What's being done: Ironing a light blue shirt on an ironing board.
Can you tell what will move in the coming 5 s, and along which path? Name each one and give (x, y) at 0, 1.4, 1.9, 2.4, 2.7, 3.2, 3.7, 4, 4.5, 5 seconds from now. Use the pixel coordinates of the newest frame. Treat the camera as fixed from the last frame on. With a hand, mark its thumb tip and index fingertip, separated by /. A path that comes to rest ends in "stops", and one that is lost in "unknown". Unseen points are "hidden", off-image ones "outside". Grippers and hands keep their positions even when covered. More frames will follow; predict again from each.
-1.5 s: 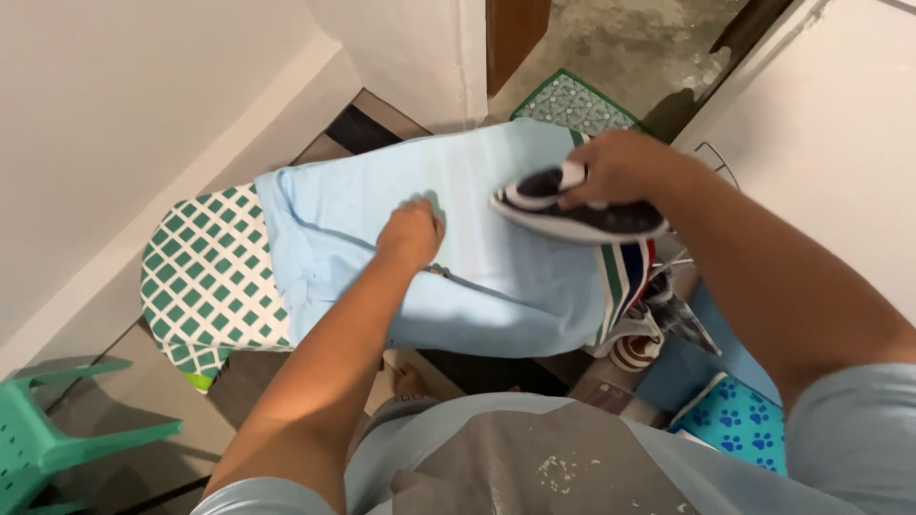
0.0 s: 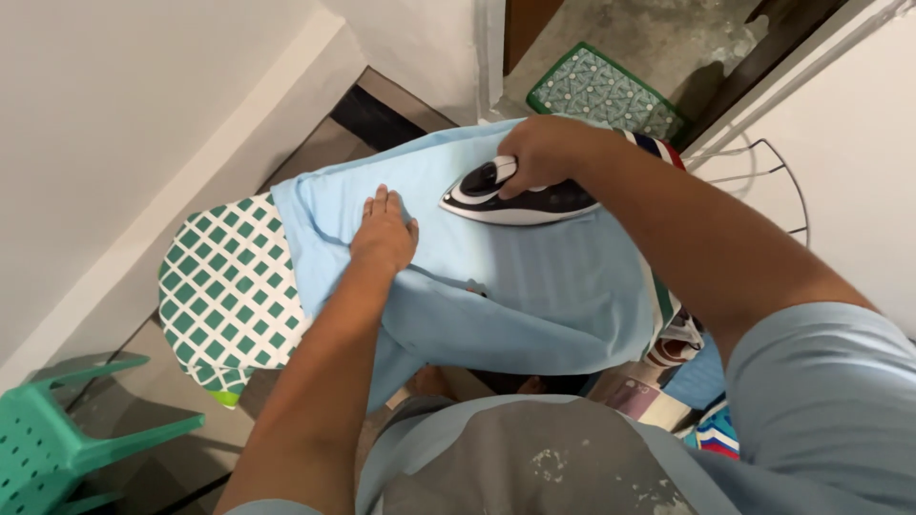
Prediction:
black and white iron: (518, 197) (568, 172) (399, 225) (444, 199) (376, 226) (538, 164) (460, 259) (484, 280) (471, 296) (464, 300)
light blue shirt: (465, 255) (460, 264) (449, 269) (437, 268) (453, 262) (449, 262) (415, 242) (415, 242) (417, 265) (413, 275)
left hand: (416, 221)/(390, 190) (315, 226)/(286, 241) (302, 225)/(297, 226) (300, 223)/(296, 225) (307, 217)/(304, 220) (298, 216)/(294, 221) (321, 180)/(319, 176) (395, 230)/(398, 232) (372, 364)/(372, 336) (357, 376)/(351, 351)
right hand: (508, 198)/(515, 174) (549, 168)/(563, 145) (382, 230)/(397, 204) (421, 197)/(442, 169) (360, 228)/(379, 207) (520, 153)/(537, 135) (446, 268)/(461, 240) (470, 293)/(491, 262) (456, 306)/(478, 280) (459, 322)/(469, 292)

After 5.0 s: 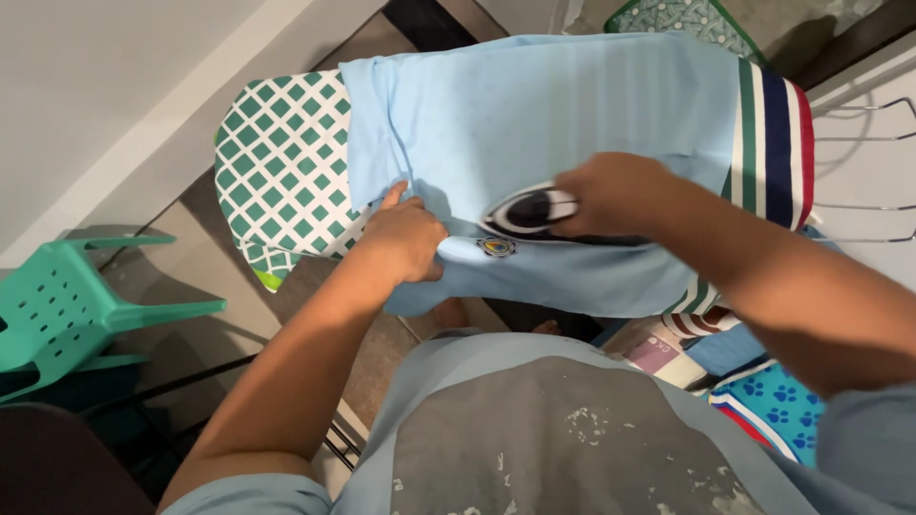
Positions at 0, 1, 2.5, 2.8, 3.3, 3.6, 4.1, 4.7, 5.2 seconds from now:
black and white iron: (565, 216) (498, 188) (458, 170) (464, 162) (478, 141) (438, 147) (448, 131) (493, 127) (425, 124)
light blue shirt: (537, 172) (545, 171) (513, 160) (517, 158) (524, 169) (524, 167) (524, 168) (498, 187) (502, 181)
left hand: (434, 277)/(427, 253) (406, 170)/(351, 164) (345, 173)/(344, 181) (350, 175)/(348, 182) (363, 119)/(349, 114) (356, 114)/(351, 123) (353, 117)/(342, 121) (356, 103)/(348, 120) (342, 105)/(335, 110)
right hand: (559, 237)/(570, 209) (477, 189)/(497, 169) (435, 175)/(460, 146) (449, 170)/(460, 143) (456, 138)/(480, 113) (416, 153)/(428, 126) (430, 134)/(445, 107) (471, 122)/(496, 96) (400, 117)/(429, 97)

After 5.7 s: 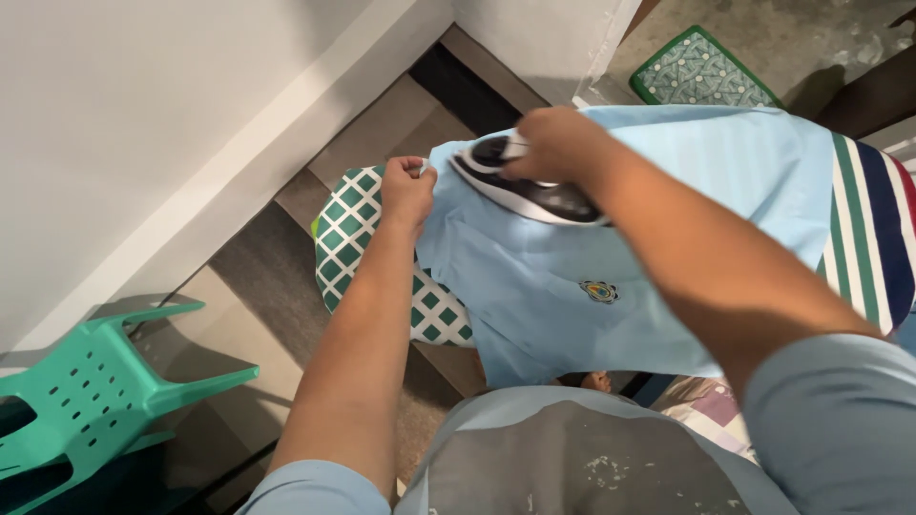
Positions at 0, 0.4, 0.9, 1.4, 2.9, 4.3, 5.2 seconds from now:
black and white iron: (530, 183) (572, 232) (577, 245) (616, 257) (702, 156) (660, 253) (644, 241)
light blue shirt: (615, 236) (625, 241) (631, 229) (639, 217) (630, 243) (670, 251) (672, 244)
left hand: (433, 169)/(420, 163) (450, 181)/(439, 185) (465, 199)/(443, 198) (463, 201)/(441, 194) (471, 152)/(454, 152) (523, 210)/(514, 217) (615, 362)/(615, 356)
right hand: (508, 178)/(532, 154) (556, 232)/(575, 207) (554, 257)/(563, 226) (616, 279)/(611, 251) (689, 155)/(700, 138) (647, 267)/(655, 236) (624, 256)/(619, 224)

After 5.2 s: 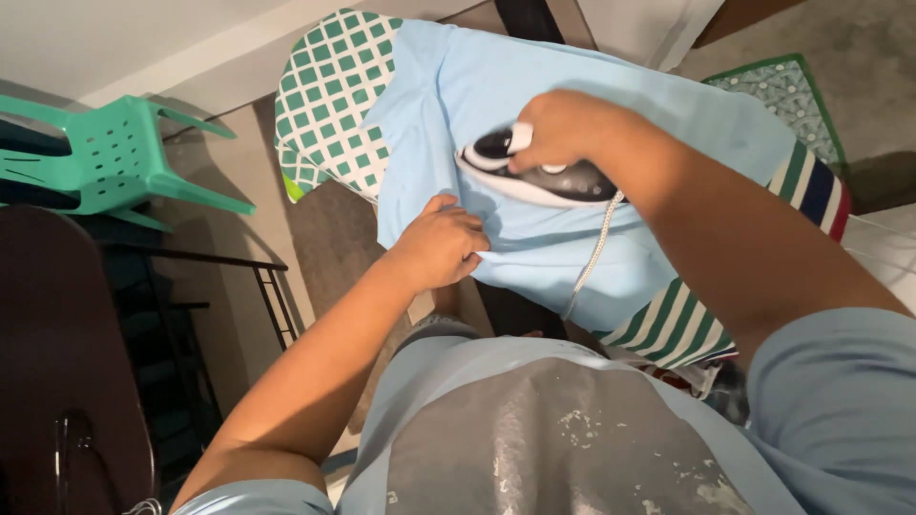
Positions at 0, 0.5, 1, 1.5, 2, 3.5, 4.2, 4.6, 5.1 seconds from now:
black and white iron: (544, 169) (603, 128) (572, 210) (616, 127) (582, 189) (621, 133) (739, 107) (895, 150) (889, 243)
light blue shirt: (558, 172) (539, 175) (554, 173) (542, 175) (557, 166) (617, 142) stops
left hand: (473, 261)/(475, 258) (491, 205)/(478, 216) (472, 215)/(457, 222) (545, 272)/(548, 246) (554, 284)/(550, 277) (540, 44)/(535, 40) (622, 133)/(615, 84) (651, 142)/(656, 119) (718, 187)/(726, 151)
right hand: (517, 171)/(532, 148) (581, 116)/(605, 97) (566, 219)/(563, 199) (593, 120)/(613, 100) (566, 193)/(577, 170) (595, 127)/(619, 108) (732, 81)/(761, 75) (902, 116)/outside outside

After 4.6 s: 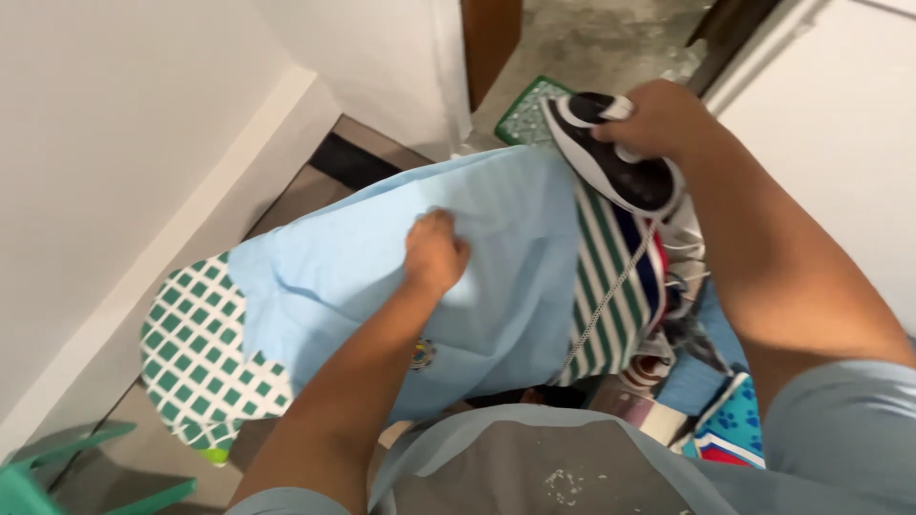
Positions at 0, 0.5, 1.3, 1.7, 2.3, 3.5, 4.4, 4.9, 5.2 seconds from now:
black and white iron: (615, 153) (672, 205) (699, 213) stops
light blue shirt: (422, 279) (422, 279) (422, 279) (408, 306) (405, 299) (409, 358) (440, 309) (434, 306) (437, 300)
left hand: (459, 241)/(451, 220) (530, 241)/(517, 210) (457, 271)/(453, 268) (277, 305)/(269, 311) (299, 288)/(294, 296) (314, 421)/(323, 398) (366, 322)/(346, 297) (362, 269)/(344, 264) (365, 237)/(346, 229)
right hand: (597, 138)/(625, 123) (663, 178)/(686, 176) (592, 191)/(603, 175) (534, 252)/(558, 224) (517, 235)/(519, 241) (589, 368)/(591, 357) (572, 237)/(588, 224) (519, 185)/(536, 184) (535, 165)/(547, 172)

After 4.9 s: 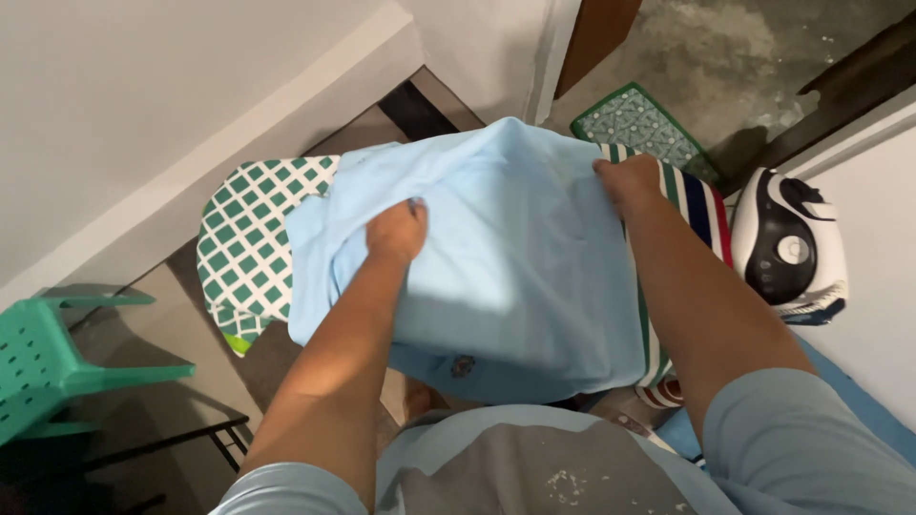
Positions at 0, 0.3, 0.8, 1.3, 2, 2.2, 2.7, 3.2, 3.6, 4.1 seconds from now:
black and white iron: (787, 246) (787, 246) (787, 246) (787, 246) (787, 246) (787, 246) (787, 246) (787, 246) (759, 233) (754, 236)
left hand: (422, 201)/(405, 193) (431, 173)/(414, 162) (427, 190)/(416, 176) (330, 273)/(283, 264) (308, 281)/(282, 277) (306, 279)/(282, 267) (502, 318)/(514, 286) (533, 326)/(542, 285) (615, 305)/(628, 262) (599, 300)/(613, 267)
right hand: (597, 165)/(613, 170) (619, 150)/(628, 160) (639, 148)/(658, 151) (627, 288)/(648, 285) (641, 304)/(652, 311) (646, 306)/(658, 313) (648, 308)/(658, 310) (667, 315)/(681, 314) (766, 228)/(814, 203) (772, 211)/(799, 226)

